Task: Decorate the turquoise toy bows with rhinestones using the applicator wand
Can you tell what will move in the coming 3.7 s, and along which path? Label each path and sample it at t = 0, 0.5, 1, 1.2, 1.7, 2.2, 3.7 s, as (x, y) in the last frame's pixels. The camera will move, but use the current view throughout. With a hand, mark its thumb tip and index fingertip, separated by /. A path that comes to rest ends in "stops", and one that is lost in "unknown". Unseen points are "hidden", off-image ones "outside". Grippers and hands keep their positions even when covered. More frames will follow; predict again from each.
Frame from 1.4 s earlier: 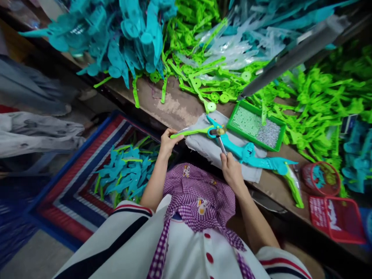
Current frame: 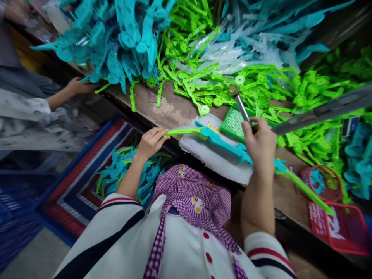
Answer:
turquoise toy bow with green limbs: (239, 152) (249, 148) (245, 147) (238, 148) (231, 156) (241, 149) (230, 152)
small hammer with black handle: (243, 110) (224, 86) (231, 106) stops
left hand: (169, 137)/(170, 132) (168, 127)/(172, 124) (183, 124)/(186, 110) (218, 147)/(227, 138) (211, 150)/(217, 145) (220, 143)/(213, 143) (214, 158)/(224, 147)
right hand: (241, 119)/(242, 118) (218, 99)/(218, 95) (244, 152)/(244, 143) (242, 159)/(242, 147) (249, 170)/(245, 163) (270, 177)/(272, 166) (259, 179)/(255, 175)

